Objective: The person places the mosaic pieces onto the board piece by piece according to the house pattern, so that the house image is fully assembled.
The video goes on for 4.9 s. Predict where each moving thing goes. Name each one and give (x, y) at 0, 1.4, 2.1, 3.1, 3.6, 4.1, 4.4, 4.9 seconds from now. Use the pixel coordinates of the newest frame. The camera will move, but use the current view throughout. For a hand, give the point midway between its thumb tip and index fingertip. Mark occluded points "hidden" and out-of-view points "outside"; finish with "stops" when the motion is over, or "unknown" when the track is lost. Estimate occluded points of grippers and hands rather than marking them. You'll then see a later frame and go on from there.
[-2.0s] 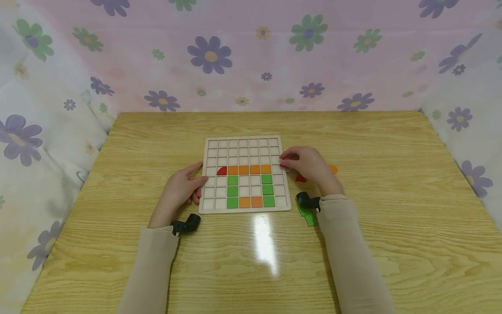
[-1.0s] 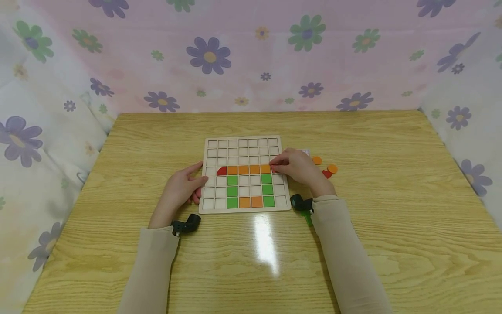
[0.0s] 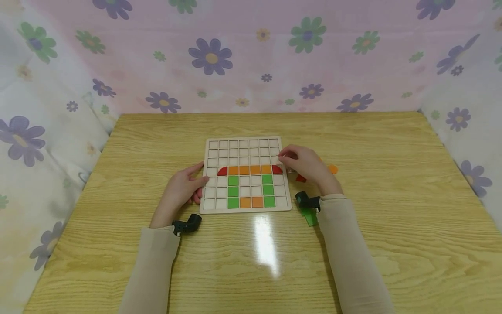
green square tile: (311, 221) (311, 221) (311, 217) (312, 213) (312, 211) (305, 207) (294, 198) (268, 181)
right hand: (284, 157) (310, 211) (311, 221) (314, 216) (313, 215) (305, 211) (294, 202) (271, 181)

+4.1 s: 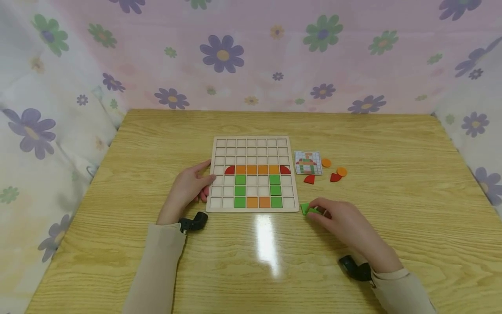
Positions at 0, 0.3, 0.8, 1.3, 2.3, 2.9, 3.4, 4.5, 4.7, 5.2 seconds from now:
green square tile: (313, 210) (302, 200) (277, 182) (263, 170) (252, 159) stops
right hand: (313, 214) (302, 204) (279, 182) (268, 168) (257, 157) (256, 157) (255, 155) (271, 171) (280, 178) (303, 202)

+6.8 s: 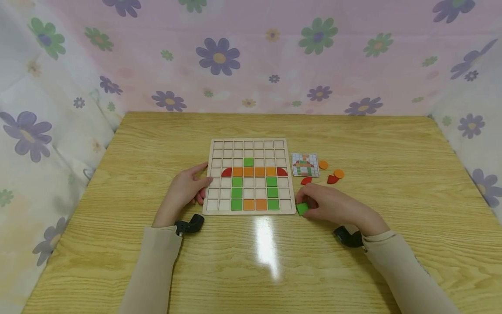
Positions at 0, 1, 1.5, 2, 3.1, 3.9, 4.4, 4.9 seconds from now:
green square tile: (302, 208) (290, 186) (275, 179) (266, 165) (260, 160) stops
right hand: (305, 210) (292, 191) (279, 178) (270, 165) (264, 160) (263, 161) (263, 157) (275, 157)

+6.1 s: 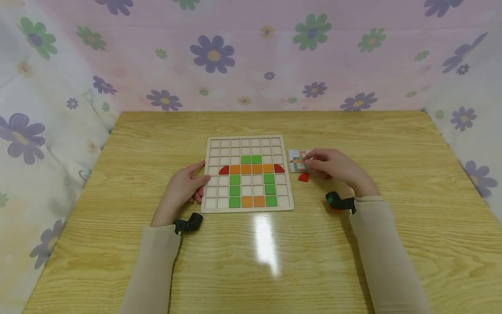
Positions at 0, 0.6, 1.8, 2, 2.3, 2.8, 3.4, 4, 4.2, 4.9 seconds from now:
red quarter-circle tile: (328, 175) (328, 175) (321, 175) (320, 173) (320, 171) (310, 166) (295, 165) (278, 165) (273, 163) (254, 160)
right hand: (310, 162) (329, 167) (325, 176) (325, 176) (323, 173) (311, 170) (297, 170) (280, 166) (275, 165) (257, 159)

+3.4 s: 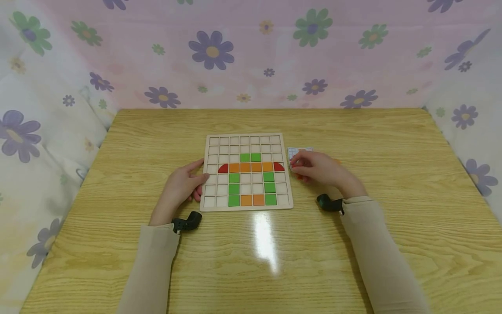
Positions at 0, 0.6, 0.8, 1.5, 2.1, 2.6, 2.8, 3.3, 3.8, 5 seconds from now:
red quarter-circle tile: (295, 163) (277, 163) (272, 162) (254, 158) (242, 156) (237, 157) stops
right hand: (297, 169) (280, 164) (274, 163) (257, 157) (246, 155) (240, 157) (240, 157) (239, 158) (238, 157) (266, 166)

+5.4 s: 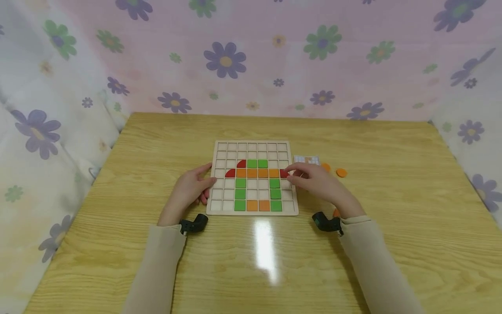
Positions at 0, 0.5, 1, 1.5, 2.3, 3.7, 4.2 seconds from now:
red quarter-circle tile: (310, 183) (310, 183) (309, 184) (310, 184) (313, 186) (293, 170) (287, 165)
right hand: (291, 176) (313, 177) (313, 184) (314, 186) (316, 189) (292, 167) (287, 164)

